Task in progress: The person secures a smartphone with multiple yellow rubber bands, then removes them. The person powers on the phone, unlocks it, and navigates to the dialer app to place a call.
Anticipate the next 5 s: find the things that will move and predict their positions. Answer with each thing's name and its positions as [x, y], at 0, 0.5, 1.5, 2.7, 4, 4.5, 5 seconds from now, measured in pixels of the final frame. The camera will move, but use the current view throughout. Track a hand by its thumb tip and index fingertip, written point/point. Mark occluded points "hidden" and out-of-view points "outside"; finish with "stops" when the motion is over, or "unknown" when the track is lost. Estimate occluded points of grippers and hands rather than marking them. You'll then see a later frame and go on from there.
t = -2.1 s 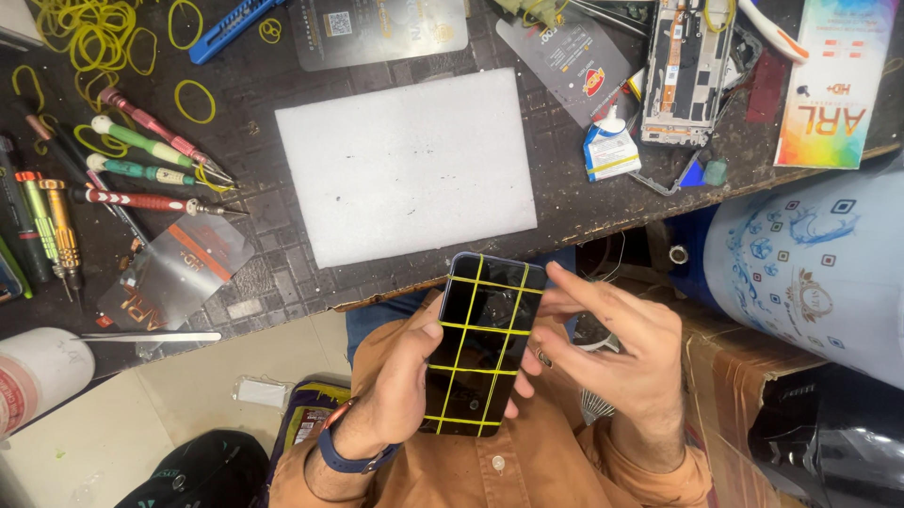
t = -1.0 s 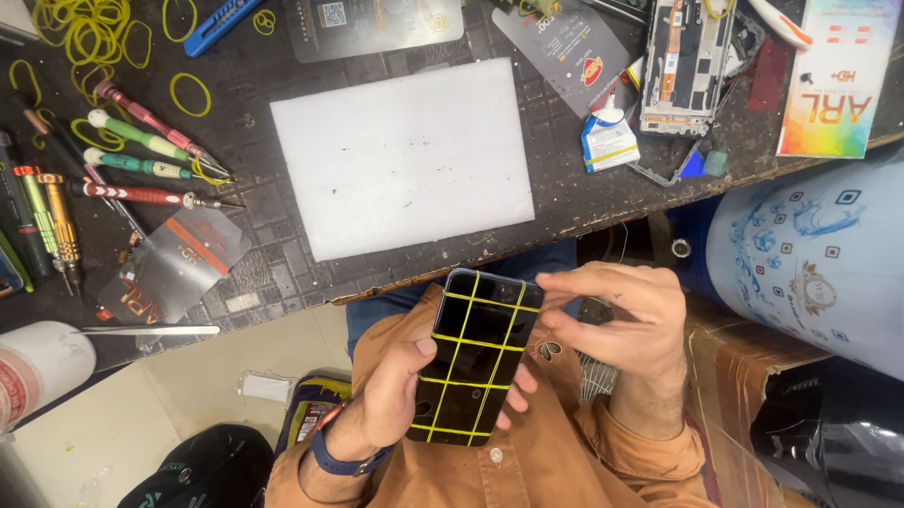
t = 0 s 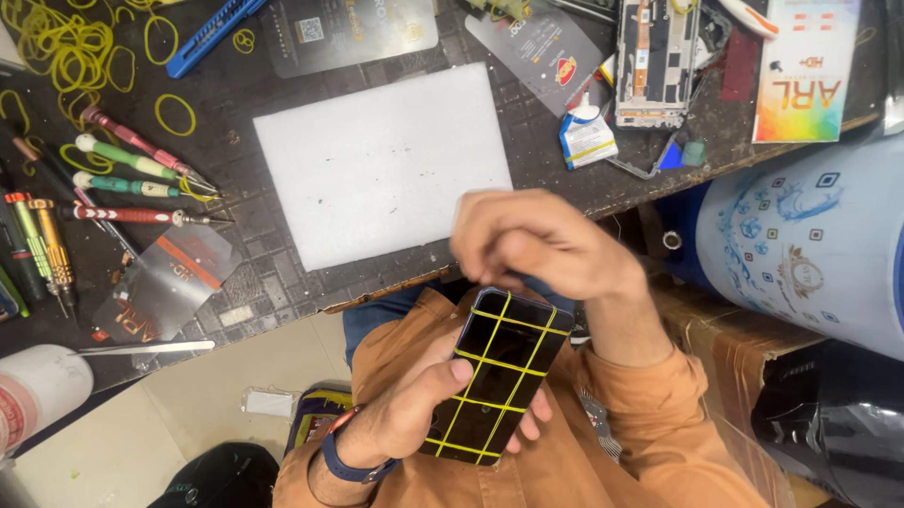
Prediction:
lavender smartphone wrapped in yellow rubber bands: [496, 375] [499, 376] [460, 230] [464, 182] [478, 262] [493, 270] [516, 277]
left hand: [463, 356]/[533, 349] [477, 367]/[532, 352] [431, 261]/[427, 233] [428, 204]/[411, 178] [491, 249]/[455, 168] [492, 266]/[497, 196] [529, 302]/[521, 193]
right hand: [498, 243]/[487, 277] [450, 303]/[484, 317] [509, 212]/[505, 190] [512, 182]/[514, 162] [506, 330]/[516, 287] [487, 330]/[505, 246] [503, 348]/[497, 291]

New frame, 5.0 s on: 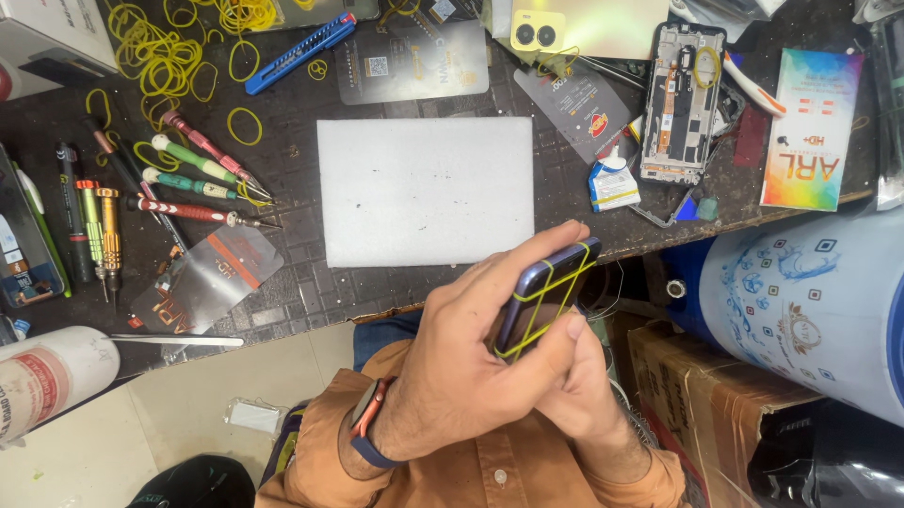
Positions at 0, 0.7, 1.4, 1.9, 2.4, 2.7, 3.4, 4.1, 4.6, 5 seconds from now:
lavender smartphone wrapped in yellow rubber bands: [544, 303] [532, 341] [504, 337] [507, 337] [529, 311] [526, 318] [510, 359] [504, 350] [495, 357] [501, 370]
left hand: [565, 325]/[566, 225] [496, 274]/[544, 222] [444, 260]/[555, 256] [474, 285]/[544, 266] [513, 287]/[543, 255] [509, 290]/[551, 268] [451, 289]/[556, 296] [459, 300]/[549, 299] [451, 290]/[546, 310] [464, 303]/[556, 324]
right hand: [520, 373]/[517, 318] [534, 386]/[500, 320] [538, 379]/[506, 343] [577, 295]/[593, 285] [542, 287]/[560, 283] [557, 309]/[564, 299] [598, 309]/[581, 300] [548, 298]/[567, 271] [555, 300]/[541, 270] [521, 273]/[504, 282]

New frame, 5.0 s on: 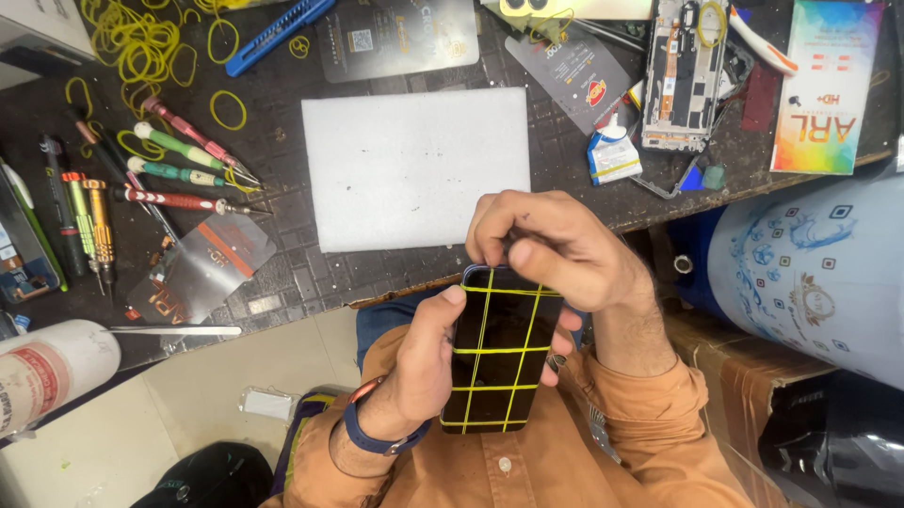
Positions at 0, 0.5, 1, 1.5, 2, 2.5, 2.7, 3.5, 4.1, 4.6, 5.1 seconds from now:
lavender smartphone wrapped in yellow rubber bands: [500, 350] [480, 313] [459, 266] [549, 323] [543, 321] [468, 267] [470, 265] [478, 266] [464, 255] [413, 232] [402, 214]
left hand: [459, 283]/[555, 302] [417, 264]/[513, 236] [384, 262]/[442, 193] [398, 346]/[515, 318] [476, 332]/[533, 324] [404, 265]/[479, 257] [407, 259]/[475, 253] [417, 259]/[479, 250] [409, 243]/[462, 230] [360, 228]/[422, 209] [350, 213]/[419, 197]
right hand: [515, 249]/[499, 260] [568, 214]/[553, 183] [491, 348]/[523, 241] [610, 328]/[637, 288] [562, 293]/[588, 240] [530, 286]/[534, 280] [534, 283]/[537, 281] [538, 278]/[541, 280] [517, 261]/[517, 260] [484, 191]/[482, 185] [490, 192]/[491, 183]

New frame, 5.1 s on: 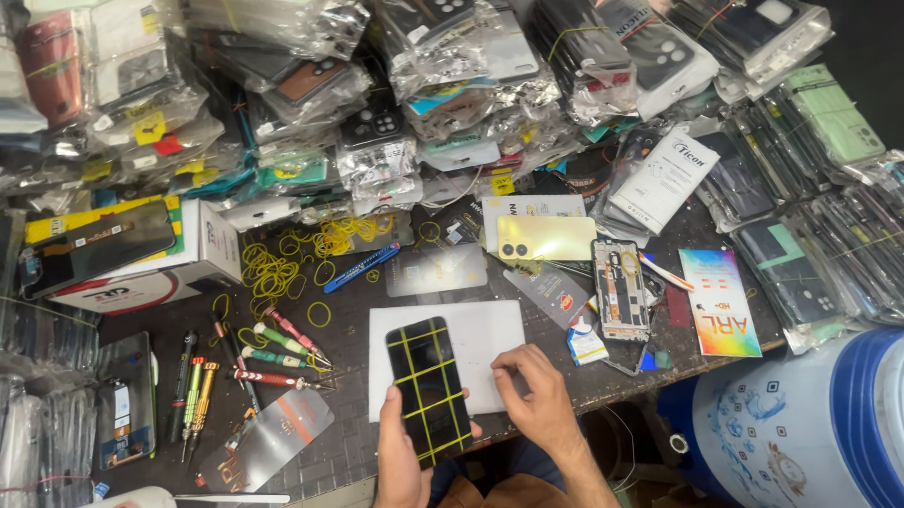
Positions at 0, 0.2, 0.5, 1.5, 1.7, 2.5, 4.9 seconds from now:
lavender smartphone wrapped in yellow rubber bands: [429, 392] [441, 380] [455, 383] [453, 373] [445, 370] stops
left hand: [389, 390]/[443, 378] [404, 370]/[449, 362] [420, 370]/[468, 365] [413, 361]/[459, 348] [404, 366]/[454, 354] [412, 370]/[447, 346] [411, 370]/[445, 345]
right hand: [499, 373]/[499, 366] [505, 371]/[504, 365] [514, 376]/[511, 371] [497, 370]/[499, 339] [498, 373]/[497, 344] [506, 367]/[510, 349] unknown

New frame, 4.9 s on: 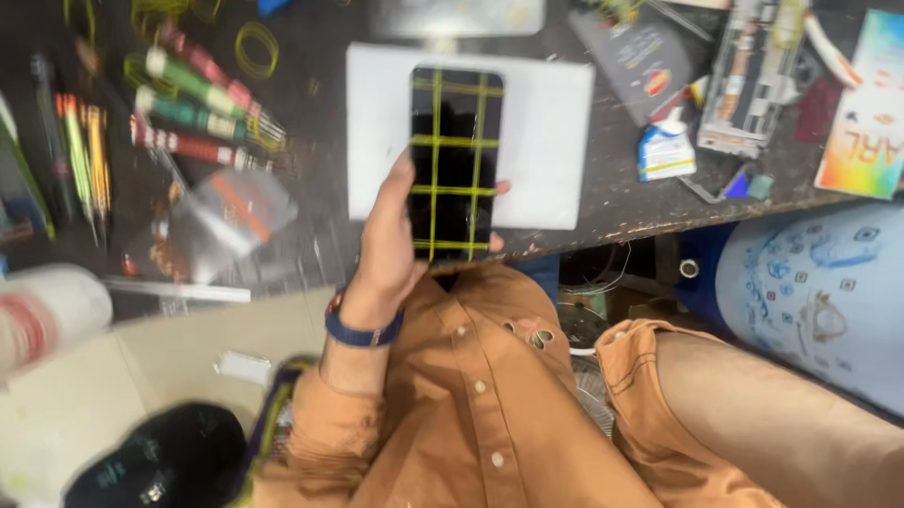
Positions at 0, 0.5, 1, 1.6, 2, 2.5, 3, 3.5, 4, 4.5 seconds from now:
lavender smartphone wrapped in yellow rubber bands: [453, 165] [461, 159] [457, 164] [468, 157] [484, 163] [504, 146] [471, 176] [460, 174] [466, 151] [424, 158]
left hand: [406, 159]/[456, 127] [406, 157]/[454, 123] [405, 157]/[458, 127] [412, 152]/[474, 137] [426, 160]/[488, 165] [433, 207]/[417, 149] [414, 203]/[364, 115] [406, 196]/[360, 115] [429, 203]/[414, 147] [377, 178]/[385, 130]

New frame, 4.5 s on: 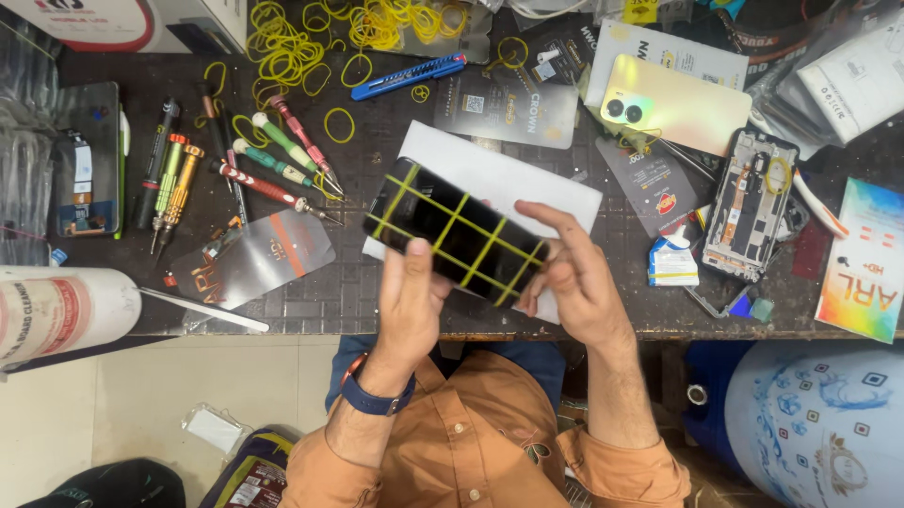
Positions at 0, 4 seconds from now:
left hand: [413, 241]/[426, 205] [451, 169]/[455, 124]
right hand: [558, 272]/[522, 211] [503, 269]/[505, 267]

